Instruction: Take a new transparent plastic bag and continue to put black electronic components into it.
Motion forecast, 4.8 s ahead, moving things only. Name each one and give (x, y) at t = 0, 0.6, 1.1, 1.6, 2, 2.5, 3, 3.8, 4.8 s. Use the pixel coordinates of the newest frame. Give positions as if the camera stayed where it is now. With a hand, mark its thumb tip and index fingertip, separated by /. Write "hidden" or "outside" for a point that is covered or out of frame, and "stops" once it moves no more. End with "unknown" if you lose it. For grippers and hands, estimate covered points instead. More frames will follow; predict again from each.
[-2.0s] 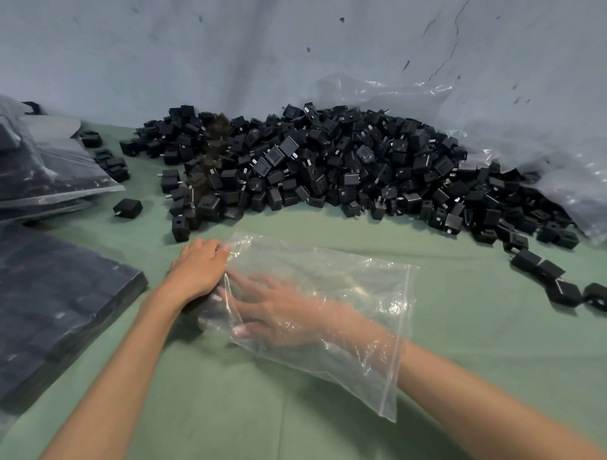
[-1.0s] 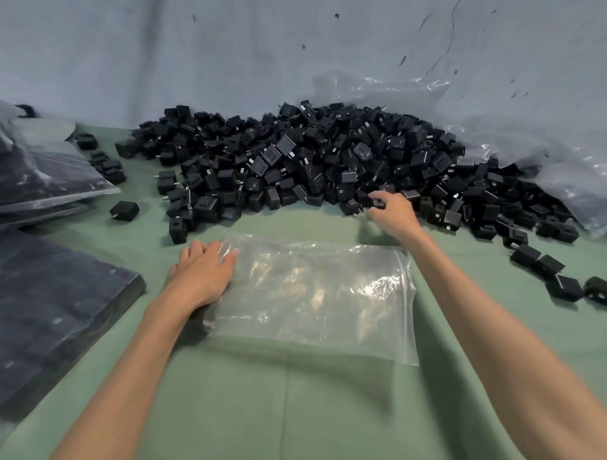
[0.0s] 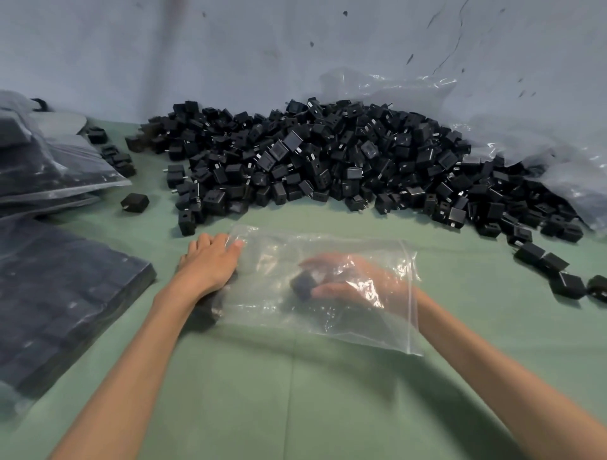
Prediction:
black plug adapter: (303, 285) (245, 261) (240, 263) hidden hidden hidden hidden hidden hidden
black plug adapter: (384, 203) (384, 203) (384, 203) (384, 203) (384, 201) (421, 248) (278, 263) (245, 251) hidden
left hand: (236, 237)/(225, 235) (235, 236)/(233, 243) (233, 235)/(227, 242) (222, 237)/(226, 248) (226, 238)/(230, 251) (229, 237)/(230, 250) (231, 237)/(231, 251) (232, 230)/(235, 245) (227, 234)/(230, 248)
right hand: (315, 288)/(302, 267) (260, 265)/(252, 252) (277, 256)/(265, 241) (331, 282)/(317, 285) (390, 210)/(379, 195) (410, 257)/(403, 253) (281, 269)/(271, 264) (263, 261)/(234, 244) (344, 211)/(358, 200)

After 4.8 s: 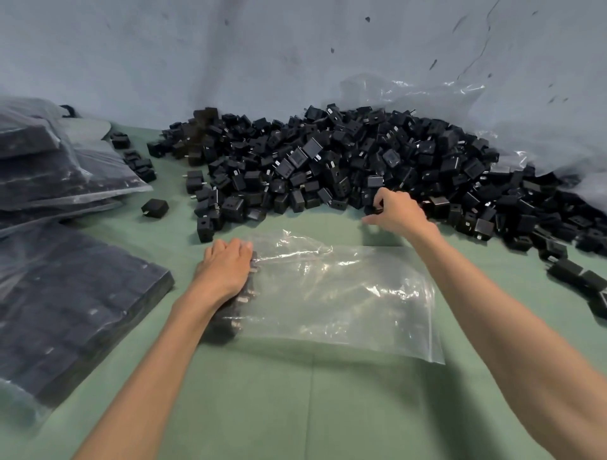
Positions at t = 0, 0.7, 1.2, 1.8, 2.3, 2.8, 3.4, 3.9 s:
transparent zip bag: (334, 298) (332, 298) (333, 307) (333, 312) (330, 314) (327, 313) (327, 314) (336, 302)
black plug adapter: (375, 208) (399, 313) (271, 265) (267, 255) (265, 257) (265, 254) (257, 256) hidden
left hand: (245, 242)/(246, 256) (247, 243)/(247, 259) (248, 243)/(246, 263) (251, 243)/(245, 253) (252, 247)/(247, 255) (253, 248)/(248, 247) (250, 241)/(237, 237) (252, 241)/(245, 224)
right hand: (363, 220)/(377, 209) (408, 315)/(389, 311) (276, 259)/(269, 252) (278, 263)/(267, 260) (281, 261)/(266, 260) (280, 258)/(272, 259) (279, 271)/(271, 262) (422, 251)/(411, 251)

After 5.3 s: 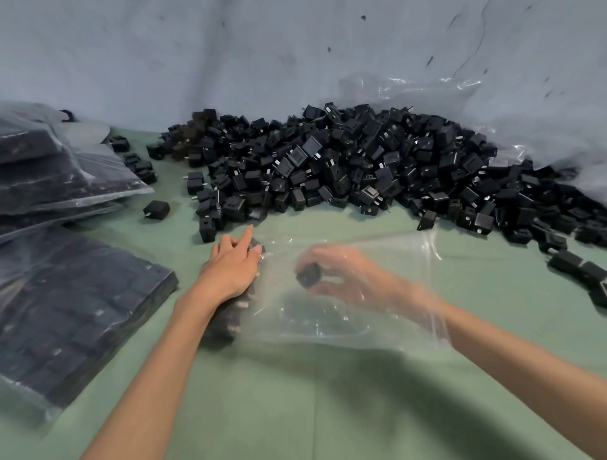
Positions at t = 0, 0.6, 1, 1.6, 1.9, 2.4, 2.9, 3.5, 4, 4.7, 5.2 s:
transparent zip bag: (337, 294) (330, 301) (333, 327) (331, 329) (329, 329) (327, 327) (325, 327) stops
black plug adapter: (308, 275) (281, 261) (279, 268) (276, 262) (274, 260) (272, 258) (263, 256) (260, 258) stops
row of black plug adapters: (230, 309) (234, 310) (232, 323) (241, 318) (239, 317) (238, 315) (236, 313) stops
left hand: (256, 242)/(249, 222) (261, 243)/(256, 243) (269, 251)/(258, 263) (268, 246)/(272, 250) (268, 247)/(274, 250) (262, 248)/(269, 244) (257, 244)/(250, 245) (258, 250)/(244, 246) (254, 262)/(247, 250) (252, 265)/(249, 239) (254, 251)/(245, 252)
right hand: (307, 278)/(296, 264) (279, 265)/(282, 253) (279, 275)/(270, 272) (276, 267)/(265, 257) (283, 265)/(270, 255) (270, 264)/(263, 256) (280, 277)/(273, 249) (273, 293)/(266, 249) (281, 280)/(267, 251) (303, 274)/(265, 255) (281, 271)/(269, 260)

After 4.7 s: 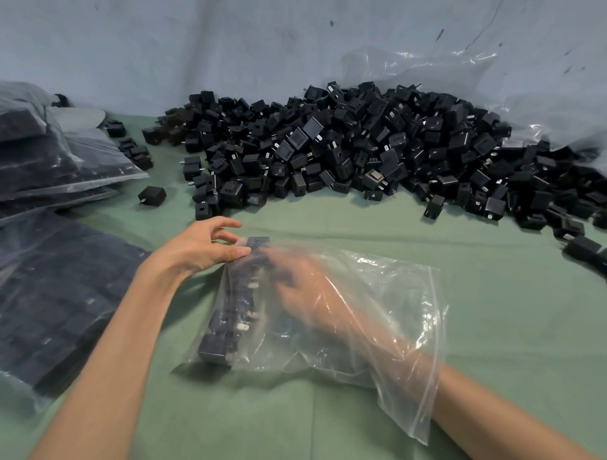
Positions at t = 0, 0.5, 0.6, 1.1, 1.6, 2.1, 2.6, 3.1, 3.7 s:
left hand: (250, 252)/(247, 225) (252, 237)/(243, 238) (252, 239)/(243, 238) (250, 243)/(244, 236) (261, 236)/(249, 239) (268, 240)/(250, 240) (246, 216)/(269, 223) (217, 231)/(239, 226) (222, 235)/(242, 225)
right hand: (302, 262)/(262, 241) (280, 259)/(267, 247) (273, 265)/(263, 251) (267, 279)/(258, 271) (259, 280)/(253, 253) (266, 282)/(247, 267) (254, 272)/(246, 246) (252, 305)/(249, 275) (272, 295)/(250, 275)

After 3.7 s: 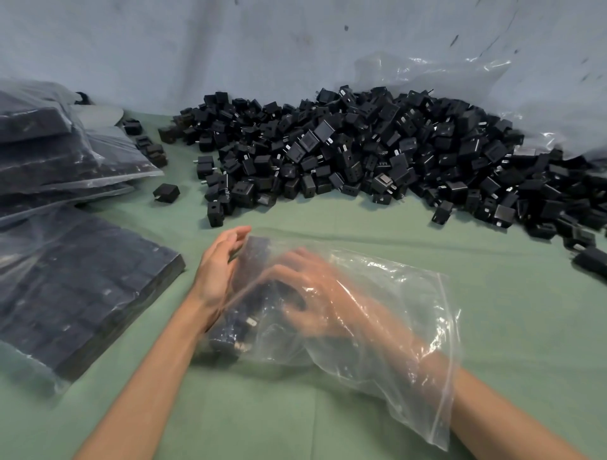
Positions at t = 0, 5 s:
left hand: (233, 233)/(252, 224) (259, 242)/(250, 236)
right hand: (279, 294)/(258, 273) (287, 286)/(270, 260)

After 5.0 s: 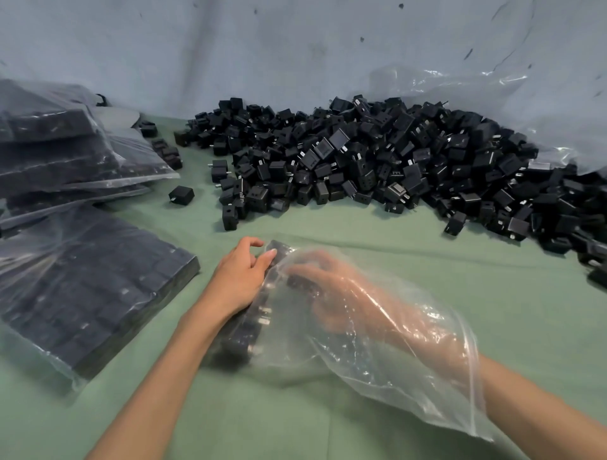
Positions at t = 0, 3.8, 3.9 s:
right hand: (301, 292)/(284, 265) (287, 259)/(285, 258) (286, 243)/(285, 239)

